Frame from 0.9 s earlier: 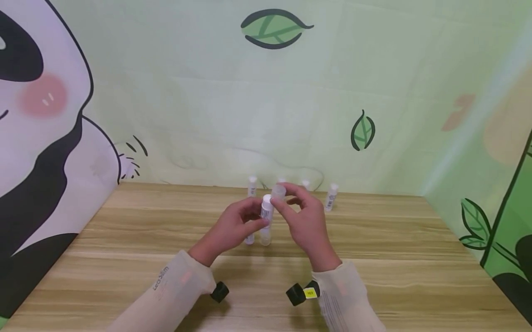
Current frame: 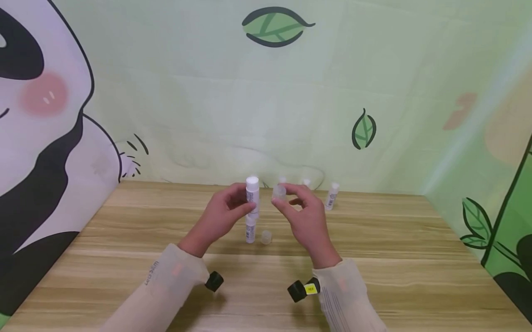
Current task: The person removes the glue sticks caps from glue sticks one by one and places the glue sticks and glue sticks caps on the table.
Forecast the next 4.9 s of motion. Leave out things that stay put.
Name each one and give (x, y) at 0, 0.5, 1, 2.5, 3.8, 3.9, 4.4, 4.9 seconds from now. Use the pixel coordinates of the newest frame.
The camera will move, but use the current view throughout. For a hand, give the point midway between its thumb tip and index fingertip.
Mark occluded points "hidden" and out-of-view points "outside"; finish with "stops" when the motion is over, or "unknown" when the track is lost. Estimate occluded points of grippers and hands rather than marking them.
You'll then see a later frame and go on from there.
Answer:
white glue stick: (253, 196) (241, 190) (238, 192) (247, 209) (250, 210) stops
translucent glue stick cap: (279, 193) (281, 194) (279, 197) (276, 214) (271, 222) stops
left hand: (255, 194) (243, 188) (240, 190) (247, 204) (250, 208) stops
right hand: (271, 190) (272, 191) (273, 194) (272, 210) (268, 215) (267, 216) (264, 217) (263, 219)

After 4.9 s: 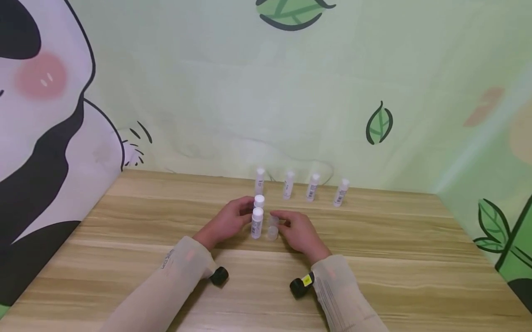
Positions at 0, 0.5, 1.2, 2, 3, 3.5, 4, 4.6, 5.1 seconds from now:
left hand: (258, 205) (258, 206) (258, 205) (250, 197) (251, 187) (254, 184) (258, 183) stops

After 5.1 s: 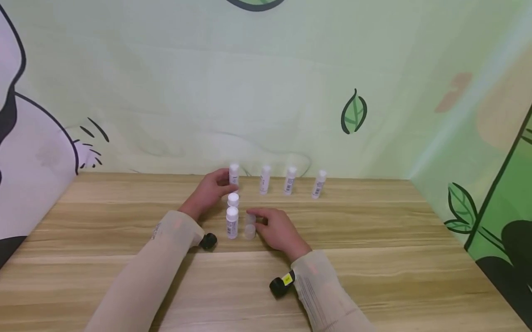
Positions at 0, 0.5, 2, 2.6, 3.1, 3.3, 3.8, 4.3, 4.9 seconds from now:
white glue stick: (234, 178) (233, 178) (232, 178) (229, 179) (226, 181) (225, 182) (221, 186) stops
translucent glue stick cap: (234, 167) (234, 167) (232, 168) (229, 168) (226, 169) (224, 169) (219, 173) stops
left hand: (237, 178) (236, 178) (235, 179) (232, 179) (229, 179) (228, 180) (224, 183) stops

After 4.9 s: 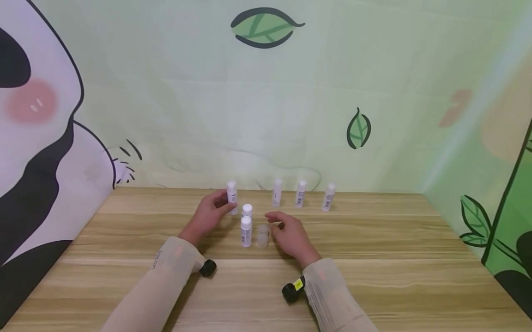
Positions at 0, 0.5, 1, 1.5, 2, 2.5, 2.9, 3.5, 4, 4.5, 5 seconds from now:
white glue stick: (233, 197) (232, 196) (233, 193) (236, 191) (238, 189) (243, 188) (246, 189) (250, 193) (255, 196) (260, 200) (264, 204)
translucent glue stick cap: (231, 185) (231, 183) (232, 179) (235, 177) (237, 175) (242, 174) (246, 175) (251, 179) (256, 180) (262, 185) (266, 189)
left hand: (236, 195) (236, 193) (237, 190) (240, 189) (242, 187) (247, 188) (250, 189) (254, 192) (258, 194) (263, 199) (268, 202)
right hand: (265, 215) (266, 213) (266, 210) (265, 206) (265, 203) (264, 200) (264, 197) (265, 195) (264, 194) stops

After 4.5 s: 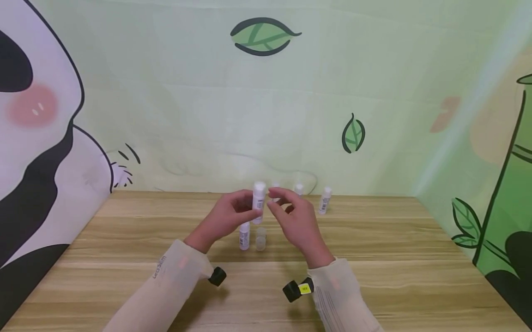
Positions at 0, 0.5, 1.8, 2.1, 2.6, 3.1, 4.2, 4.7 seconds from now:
white glue stick: (258, 203) (262, 206) (268, 211) (268, 211) (268, 214) (267, 216) (264, 214) (262, 209)
translucent glue stick cap: (260, 187) (264, 192) (271, 196) (271, 196) (270, 196) (271, 196) (275, 193) (277, 193)
left hand: (261, 201) (265, 204) (270, 209) (271, 209) (271, 211) (270, 214) (267, 209) (264, 204)

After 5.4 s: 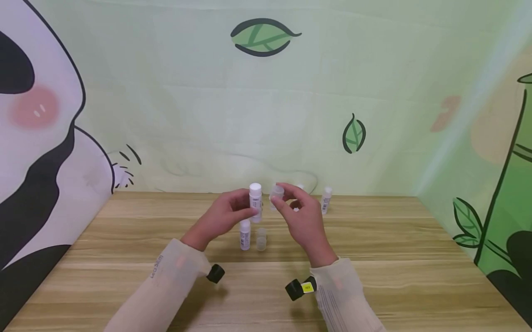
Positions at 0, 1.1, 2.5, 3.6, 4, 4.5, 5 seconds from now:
white glue stick: (256, 203) (242, 194) (234, 193) (232, 199) (231, 201) (230, 203) (232, 206)
translucent glue stick cap: (277, 193) (277, 193) (278, 195) (278, 199) (278, 202) (278, 205) (277, 209)
left hand: (259, 200) (246, 193) (238, 191) (236, 197) (235, 199) stops
right hand: (270, 189) (269, 191) (272, 192) (272, 196) (272, 198) (273, 201) (272, 205)

